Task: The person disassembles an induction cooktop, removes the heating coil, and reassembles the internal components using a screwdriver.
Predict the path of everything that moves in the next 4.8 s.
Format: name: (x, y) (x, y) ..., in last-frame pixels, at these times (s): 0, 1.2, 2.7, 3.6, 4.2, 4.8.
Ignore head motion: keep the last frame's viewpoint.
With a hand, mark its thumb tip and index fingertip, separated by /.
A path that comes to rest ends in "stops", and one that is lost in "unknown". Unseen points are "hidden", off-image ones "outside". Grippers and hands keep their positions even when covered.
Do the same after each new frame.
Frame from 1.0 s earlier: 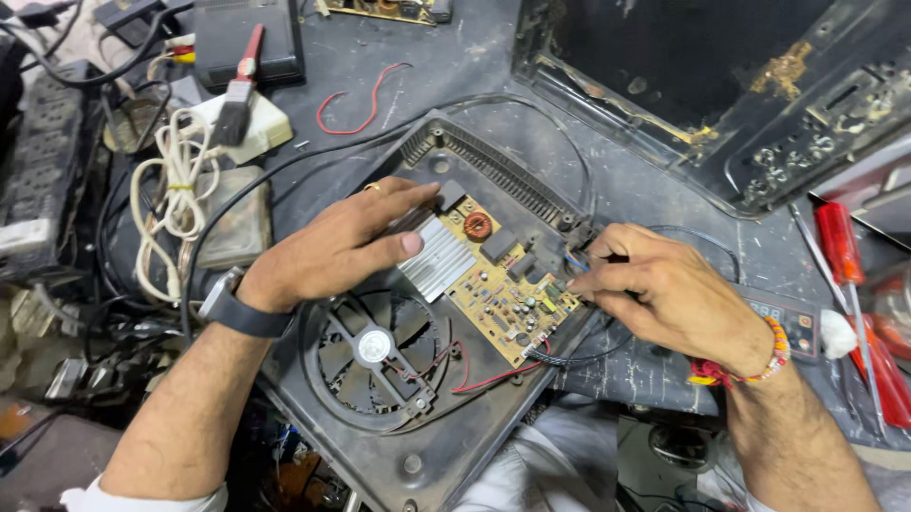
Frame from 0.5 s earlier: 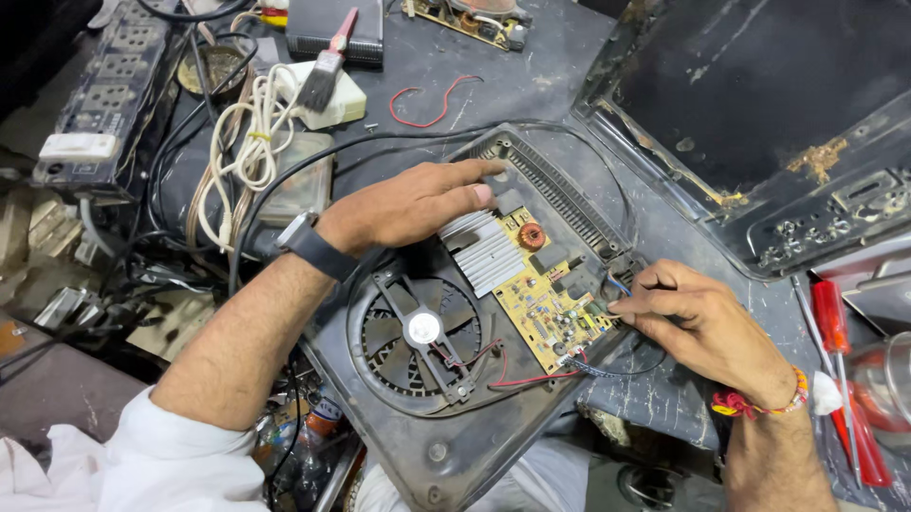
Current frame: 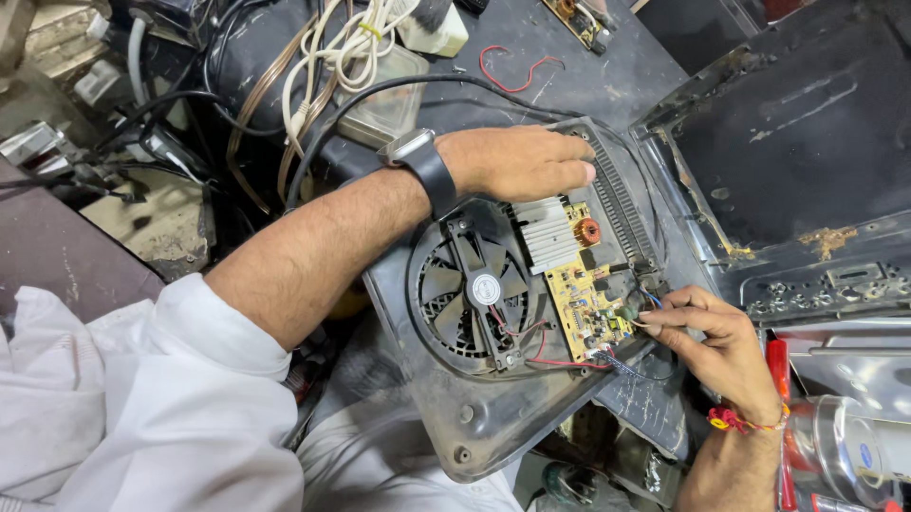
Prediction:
yellow circuit board with silver heatsink: (572, 282) (597, 281) (578, 266) (588, 258) (591, 273) (590, 271)
left hand: (585, 173)/(582, 164) (579, 215)/(606, 160) (536, 250)/(567, 176) (550, 251)/(573, 174) (552, 259)/(582, 183) (552, 252)/(587, 187)
right hand: (654, 332)/(647, 312) (711, 351)/(730, 327) (663, 378)/(669, 351) (671, 350)/(685, 320) (672, 354)/(689, 312) (670, 354)/(689, 310)

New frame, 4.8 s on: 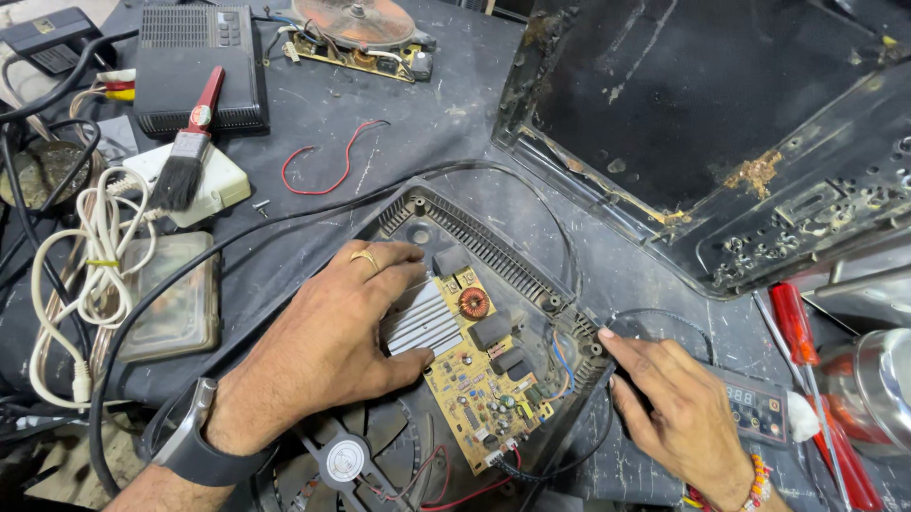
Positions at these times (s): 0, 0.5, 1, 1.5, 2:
left hand: (414, 361)/(418, 271) (417, 350)/(421, 272) (421, 311)/(427, 267) (416, 316)/(416, 275) (417, 351)/(440, 256)

